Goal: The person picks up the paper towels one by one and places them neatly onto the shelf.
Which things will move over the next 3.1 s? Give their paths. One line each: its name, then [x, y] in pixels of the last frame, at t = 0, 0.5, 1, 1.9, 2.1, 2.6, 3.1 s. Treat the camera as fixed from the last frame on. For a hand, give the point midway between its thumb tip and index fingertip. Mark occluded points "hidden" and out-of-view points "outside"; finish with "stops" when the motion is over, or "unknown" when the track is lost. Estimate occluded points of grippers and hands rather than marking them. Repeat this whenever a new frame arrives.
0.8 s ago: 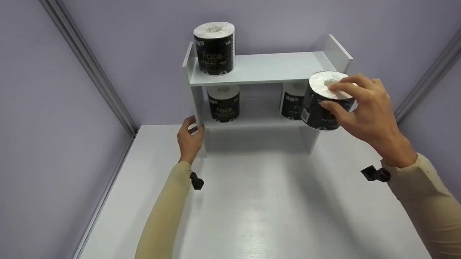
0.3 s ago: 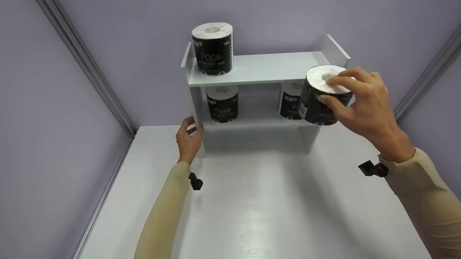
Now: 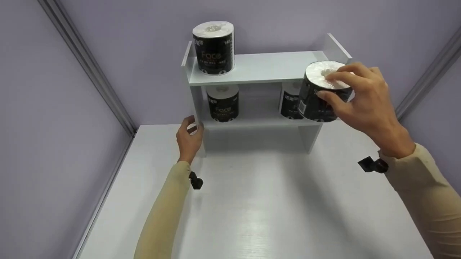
black-wrapped paper towel roll: [323, 91] [323, 85] [326, 76] [328, 64] [326, 62] [324, 59] [319, 58]
right hand: [322, 87] [321, 80] [325, 70] [326, 56] [324, 53] [321, 49] [314, 47]

